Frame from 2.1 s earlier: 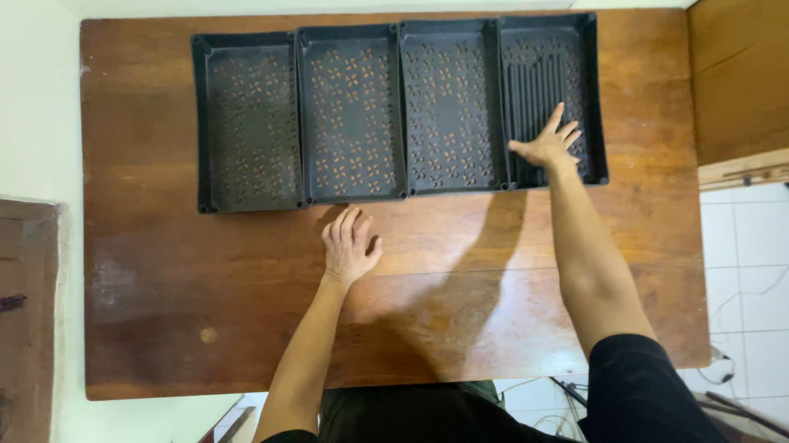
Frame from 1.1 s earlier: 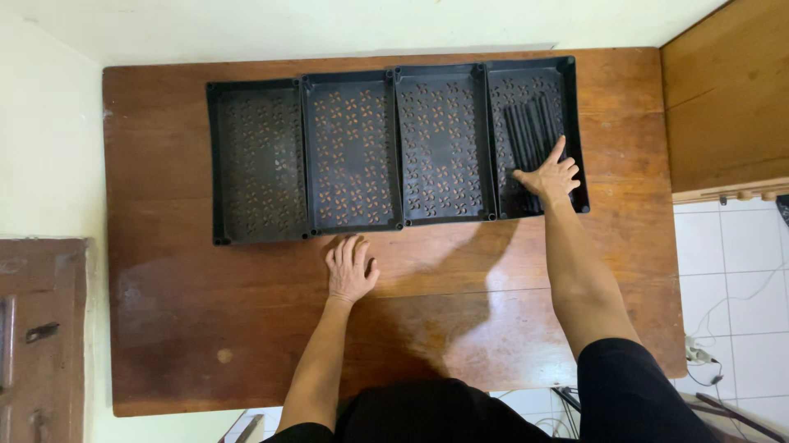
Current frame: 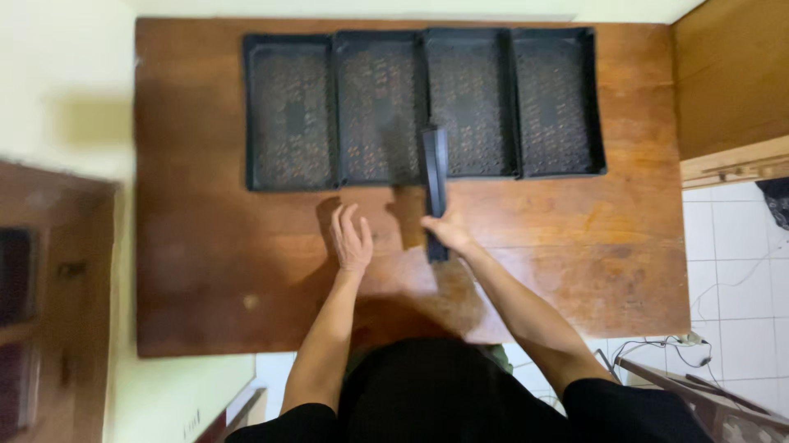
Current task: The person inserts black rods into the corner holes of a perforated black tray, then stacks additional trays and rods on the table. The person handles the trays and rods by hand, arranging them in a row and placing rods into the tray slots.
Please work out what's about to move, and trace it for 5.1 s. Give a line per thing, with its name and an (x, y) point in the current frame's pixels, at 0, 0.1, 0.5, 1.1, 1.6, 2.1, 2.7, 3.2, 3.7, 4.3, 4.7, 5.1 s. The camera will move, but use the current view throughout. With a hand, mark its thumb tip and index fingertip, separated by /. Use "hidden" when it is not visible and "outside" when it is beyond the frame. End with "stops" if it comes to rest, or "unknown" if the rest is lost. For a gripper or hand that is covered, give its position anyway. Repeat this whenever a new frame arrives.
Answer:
bundle of black rods: (435, 192) (388, 212) (311, 241) (328, 260) (339, 256) (366, 252) (410, 249) (410, 243) (416, 240) (419, 246) stops
left hand: (363, 218)/(354, 204) (337, 226)/(331, 214) (305, 262)/(297, 245) (318, 270)/(309, 247) (335, 277)/(327, 251) (369, 272)/(359, 243) (413, 271)/(406, 239) (363, 265)/(355, 247) (407, 265)/(400, 241) (415, 285)/(414, 255) (359, 286)/(348, 256) (340, 274)/(322, 260)
right hand: (425, 217)/(439, 193) (382, 239)/(400, 206) (307, 268)/(331, 250) (319, 282)/(343, 267) (332, 282)/(337, 252) (384, 266)/(400, 240) (479, 255)/(489, 234) (513, 257)/(521, 238) (456, 264)/(465, 237) (441, 279)/(448, 246) (502, 262)/(513, 237) (509, 273)/(516, 251)

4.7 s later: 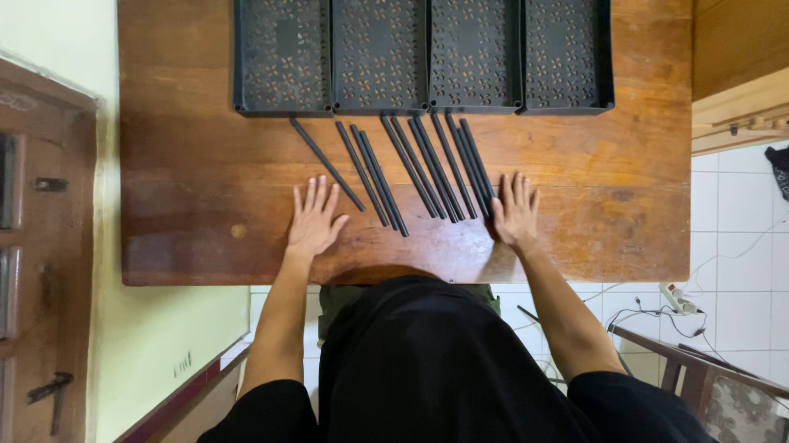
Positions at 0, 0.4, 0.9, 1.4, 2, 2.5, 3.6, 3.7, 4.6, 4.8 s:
bundle of black rods: (413, 170) (414, 174) (415, 175) (418, 174) (426, 185) (447, 177) (641, 20) (642, 15) (591, 11) (518, 47)
left hand: (346, 214)/(336, 183) (327, 200)/(309, 185) (306, 161)/(280, 156) (377, 166)/(355, 155) (423, 170)/(417, 174) (451, 164)/(437, 159) (506, 59)/(509, 32) (510, 60)/(517, 32) (532, 104)/(545, 84) (492, 110)/(499, 85)
right hand: (494, 200)/(508, 175) (501, 211)/(510, 190) (513, 167)/(508, 163) (464, 165)/(467, 160) (420, 196)/(437, 174) (436, 179)/(450, 167) (604, 27)/(616, 26) (601, 28)/(621, 24) (572, 38)/(598, 24) (547, 57)/(562, 42)

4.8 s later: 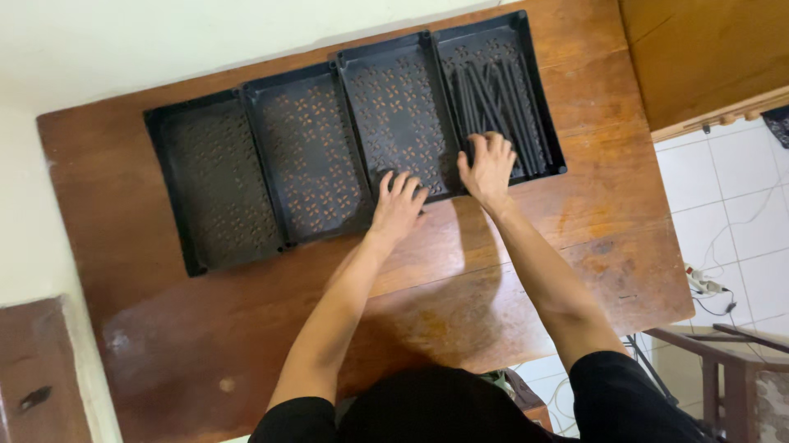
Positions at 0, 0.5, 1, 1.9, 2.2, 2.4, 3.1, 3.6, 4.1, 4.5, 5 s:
black perforated tray: (497, 102) (500, 108) (516, 126) (417, 137) (420, 132) (418, 137) (420, 140) (432, 140) (347, 137) (314, 156) (325, 155)
black perforated tray: (307, 155) (307, 155) (307, 155) (307, 155) (307, 155) (307, 155) (307, 155) (307, 155) (307, 155) (318, 168) (335, 188)
left hand: (423, 218)/(424, 192) (403, 217)/(410, 210) (406, 227)/(413, 216) (390, 211)/(374, 199) (389, 211)/(374, 196) (389, 211)/(371, 196) (381, 187)/(368, 177) (384, 182)/(372, 171) (285, 199)/(282, 185) (251, 212)/(250, 196) (269, 215)/(254, 200)
right hand: (464, 155)/(475, 138) (558, 157)/(560, 161) (573, 186)/(574, 196) (477, 192)/(481, 196) (479, 195)/(481, 200) (477, 196)/(480, 198) (469, 171)/(470, 162) (475, 175)/(470, 178) (397, 183)/(394, 186) (352, 199)/(352, 184) (366, 202)/(359, 205)

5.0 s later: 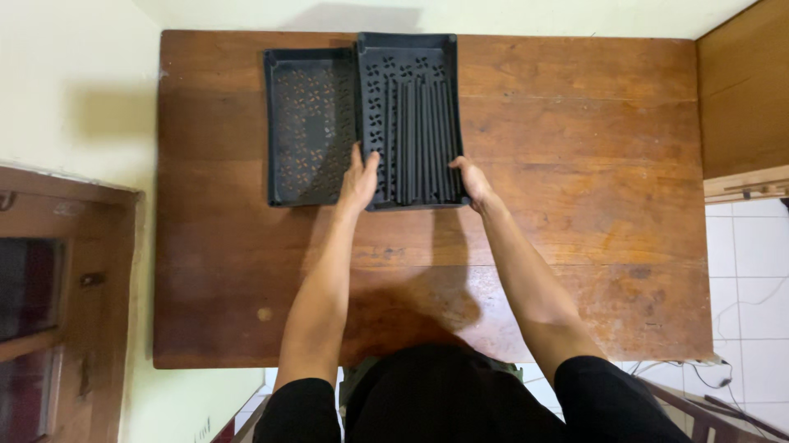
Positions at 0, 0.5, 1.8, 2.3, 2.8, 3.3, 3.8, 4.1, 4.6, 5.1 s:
black perforated tray: (412, 122) (499, 176) (540, 207) (539, 193) (538, 195) (540, 198) (538, 190) (537, 189) (541, 189) (556, 180)
black perforated tray: hidden hidden (498, 256) (495, 252) (487, 241) hidden hidden hidden hidden hidden
black perforated tray: (433, 149) (450, 170) (512, 259) (512, 259) (512, 259) hidden hidden hidden hidden hidden
left hand: (373, 152)/(357, 139) (463, 210)/(438, 189) (467, 167)/(464, 136) (460, 145)/(462, 113) (473, 142)/(464, 118) (496, 185)/(483, 166) (494, 183)/(481, 163) (492, 186)/(478, 165) (493, 184)/(486, 165) (504, 103)/(491, 87)
right hand: (453, 165)/(443, 168) (535, 221)/(523, 226) (593, 221)/(591, 221) (589, 211)/(586, 216) (589, 220)/(583, 222) (587, 227)/(579, 229) (589, 222)/(582, 222) (589, 223)/(578, 224) (590, 223)/(582, 224) (634, 267)/(633, 261)

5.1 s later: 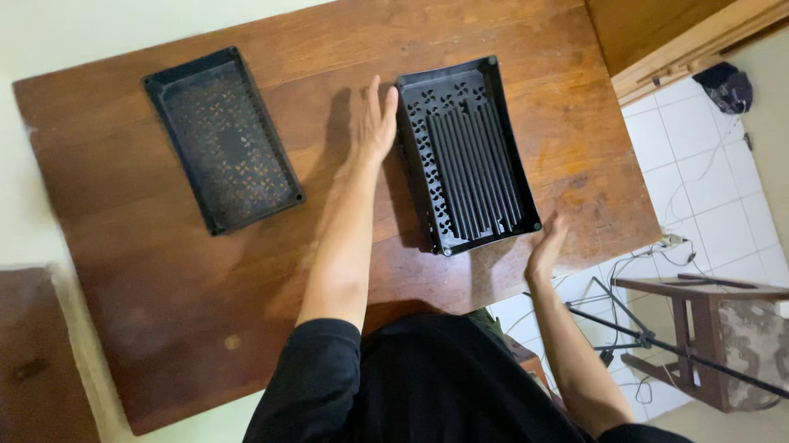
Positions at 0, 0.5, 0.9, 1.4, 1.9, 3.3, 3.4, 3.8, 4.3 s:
black perforated tray: (469, 156) (455, 143) (432, 143) (426, 147) (419, 143) (429, 157) (429, 157) (421, 162) (423, 165)
left hand: (392, 94)/(376, 79) (361, 131)/(356, 110) (365, 204)/(335, 180) (359, 213)/(342, 209) (360, 220)/(346, 217) (339, 200)/(312, 180) (318, 171)/(302, 156) (318, 118)/(323, 110) (319, 124)/(330, 126)
right hand: (562, 218)/(563, 209) (547, 178)/(513, 170) (524, 121)/(494, 124) (500, 203)/(499, 187) (494, 191)/(496, 185) (520, 183)/(541, 150) (527, 159)/(540, 133) (507, 102)/(499, 95) (502, 99)/(488, 106)

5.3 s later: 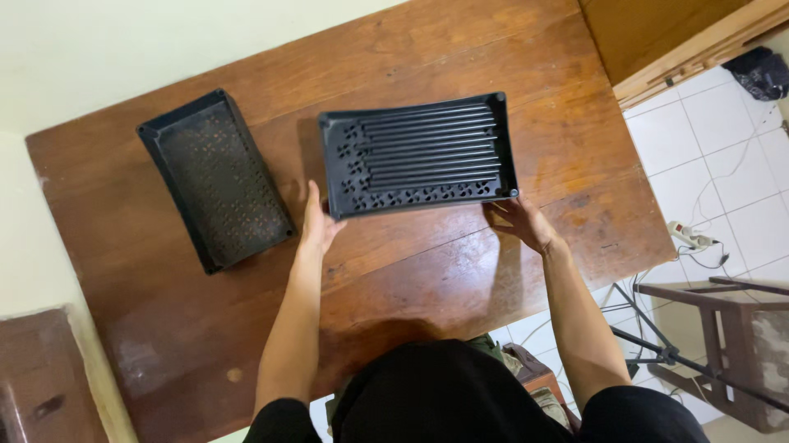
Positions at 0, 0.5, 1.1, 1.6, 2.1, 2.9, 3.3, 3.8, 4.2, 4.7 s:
black perforated tray: (419, 155) (467, 108) (537, 57) (591, 23) stops
black perforated tray: (217, 181) (217, 181) (217, 181) (217, 181) (217, 181) (260, 225) (333, 243) (338, 246) (358, 239) (363, 226)
left hand: (308, 184)/(320, 194) (371, 130)/(380, 133) (491, 99)/(484, 109) (505, 79)/(500, 86) (331, 147)/(336, 131) (349, 294)/(325, 268) (333, 318)/(321, 300) (356, 372)/(311, 331) (345, 337)/(310, 318) (329, 283)/(326, 319)
right hand: (522, 189)/(494, 190) (541, 184)/(505, 194) (575, 144)/(535, 153) (600, 95)/(558, 104) (579, 110)/(550, 111) (440, 231)/(436, 223) (420, 278)/(437, 245) (408, 286)/(426, 244) (436, 255)/(452, 223) (500, 229)/(494, 261)

